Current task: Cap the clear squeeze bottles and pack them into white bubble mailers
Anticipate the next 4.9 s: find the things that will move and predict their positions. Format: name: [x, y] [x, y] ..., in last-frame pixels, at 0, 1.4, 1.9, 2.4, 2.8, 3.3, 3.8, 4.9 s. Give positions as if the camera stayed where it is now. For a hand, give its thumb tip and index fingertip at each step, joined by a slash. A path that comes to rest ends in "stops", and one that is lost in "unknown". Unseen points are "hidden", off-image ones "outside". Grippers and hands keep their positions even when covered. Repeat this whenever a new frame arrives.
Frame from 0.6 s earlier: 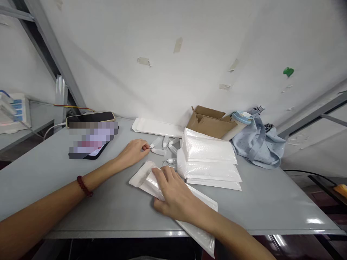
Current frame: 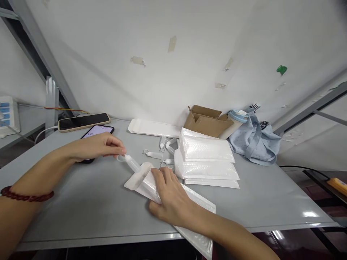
white bubble mailer: [173, 206] [167, 200] [156, 213] [219, 148] [213, 146] stops
white bubble mailer: [155, 128] [155, 128] [155, 128] [155, 128] [155, 128] [160, 127] [152, 114] [173, 200]
right hand: [154, 202]/[150, 173] [163, 163]/[171, 148] [165, 165]/[165, 161] [173, 159]/[159, 165] [170, 169]/[156, 168] [164, 173]/[157, 173] [187, 155]/[183, 148] [139, 214]/[151, 166]

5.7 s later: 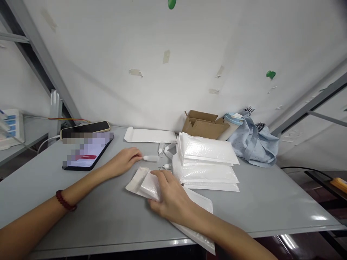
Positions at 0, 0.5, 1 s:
left hand: [143, 155]/[142, 160] [138, 179]/[136, 184] [163, 151]/[159, 141]

